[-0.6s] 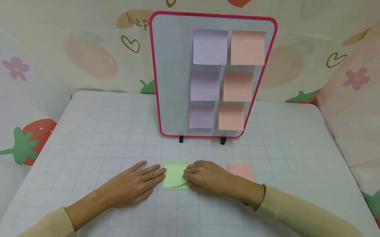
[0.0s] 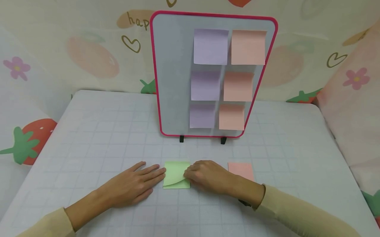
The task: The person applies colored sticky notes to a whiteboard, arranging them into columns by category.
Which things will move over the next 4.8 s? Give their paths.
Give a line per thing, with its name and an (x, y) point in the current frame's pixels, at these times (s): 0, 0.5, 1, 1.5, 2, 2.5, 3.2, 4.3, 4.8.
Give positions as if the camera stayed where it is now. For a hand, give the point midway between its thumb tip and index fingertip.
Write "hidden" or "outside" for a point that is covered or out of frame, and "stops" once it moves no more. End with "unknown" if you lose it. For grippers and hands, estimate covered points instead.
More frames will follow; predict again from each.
green sticky note: (176, 172) (176, 170) (176, 167) (176, 168) (176, 169) (176, 167) (175, 156) (174, 115) (174, 88)
right hand: (190, 175) (186, 173) (185, 167) (186, 167) (186, 167) (185, 164) (184, 151) (186, 118) (185, 94)

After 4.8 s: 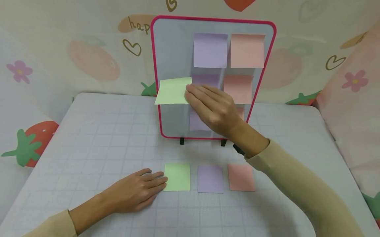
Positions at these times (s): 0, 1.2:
green sticky note: (175, 91) (174, 45)
right hand: (185, 96) (184, 56)

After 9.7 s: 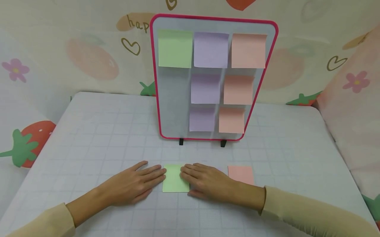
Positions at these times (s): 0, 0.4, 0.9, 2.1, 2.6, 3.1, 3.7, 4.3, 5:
green sticky note: (176, 178) (176, 178) (176, 178) (176, 175) (176, 173) (176, 172) (176, 173) (175, 173) (174, 167)
right hand: (182, 179) (183, 180) (183, 180) (189, 179) (187, 177) (186, 174) (186, 174) (185, 173) (184, 162)

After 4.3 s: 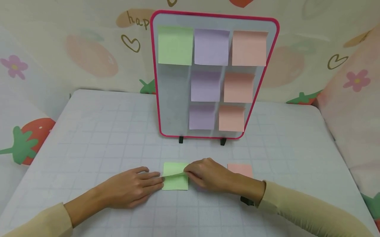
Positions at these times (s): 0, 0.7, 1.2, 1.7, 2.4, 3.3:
green sticky note: (175, 171) (174, 165) (171, 159) (168, 142) (167, 108) (174, 83)
right hand: (185, 171) (183, 160) (182, 154) (181, 139) (181, 110) (187, 89)

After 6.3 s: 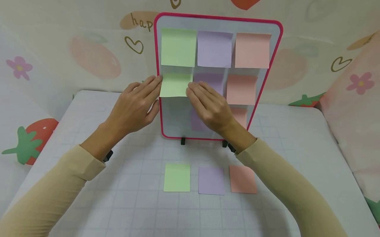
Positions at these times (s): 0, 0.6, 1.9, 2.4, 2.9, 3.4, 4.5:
left hand: (160, 93) (160, 91) (161, 92) (169, 90) (167, 92) (167, 93) (162, 154)
right hand: (188, 93) (188, 95) (181, 92) (182, 92) (183, 93) (184, 94) (188, 161)

